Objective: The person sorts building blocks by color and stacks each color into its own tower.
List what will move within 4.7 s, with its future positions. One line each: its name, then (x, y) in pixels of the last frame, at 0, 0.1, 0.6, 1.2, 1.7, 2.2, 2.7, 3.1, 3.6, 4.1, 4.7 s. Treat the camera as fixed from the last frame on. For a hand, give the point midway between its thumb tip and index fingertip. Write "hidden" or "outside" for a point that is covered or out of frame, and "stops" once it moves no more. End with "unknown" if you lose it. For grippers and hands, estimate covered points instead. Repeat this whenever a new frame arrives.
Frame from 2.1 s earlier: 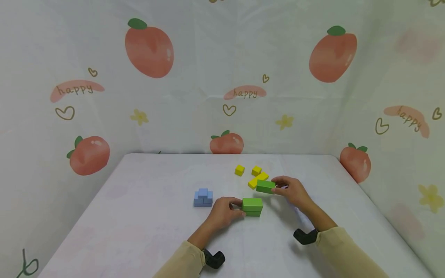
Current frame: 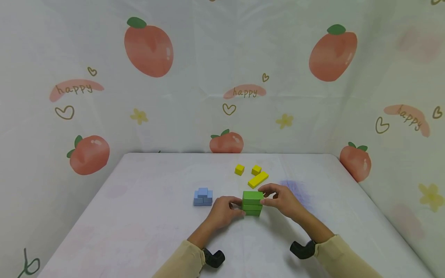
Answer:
long flat yellow block: (258, 179) (258, 179) (258, 179) (258, 179) (258, 179) (258, 179) (258, 179) (254, 182) (250, 182) stops
left hand: (242, 209) (242, 209) (242, 210) (240, 210) (235, 203) (233, 193) (235, 188) (235, 187) (236, 184) (236, 182) (235, 180)
right hand: (258, 198) (258, 198) (257, 198) (265, 189) (270, 183) (270, 179) (266, 176) (263, 181) (262, 182) (261, 182) (257, 182)

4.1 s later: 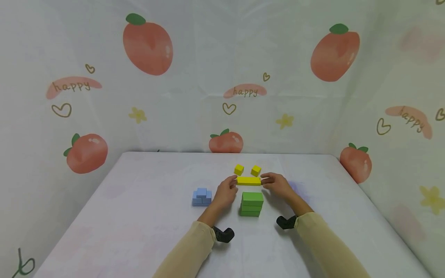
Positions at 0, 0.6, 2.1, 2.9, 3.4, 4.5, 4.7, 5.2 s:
small yellow cube: (256, 171) (256, 171) (256, 171) (256, 170) (253, 173) (245, 178) stops
right hand: (261, 182) (257, 182) (260, 173) (258, 171) (255, 171) (247, 177) stops

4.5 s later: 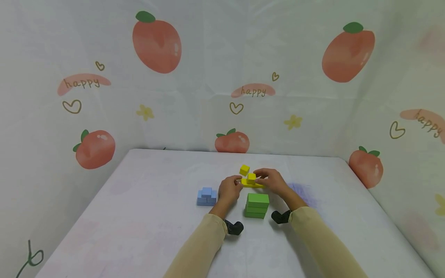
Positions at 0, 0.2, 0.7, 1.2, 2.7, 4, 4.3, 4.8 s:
small yellow cube: (245, 169) (245, 169) (245, 169) (245, 169) (260, 172) (263, 173) (264, 172) (263, 176)
right hand: (253, 178) (252, 178) (252, 177) (251, 170) (261, 172) (263, 173) (265, 172) (264, 176)

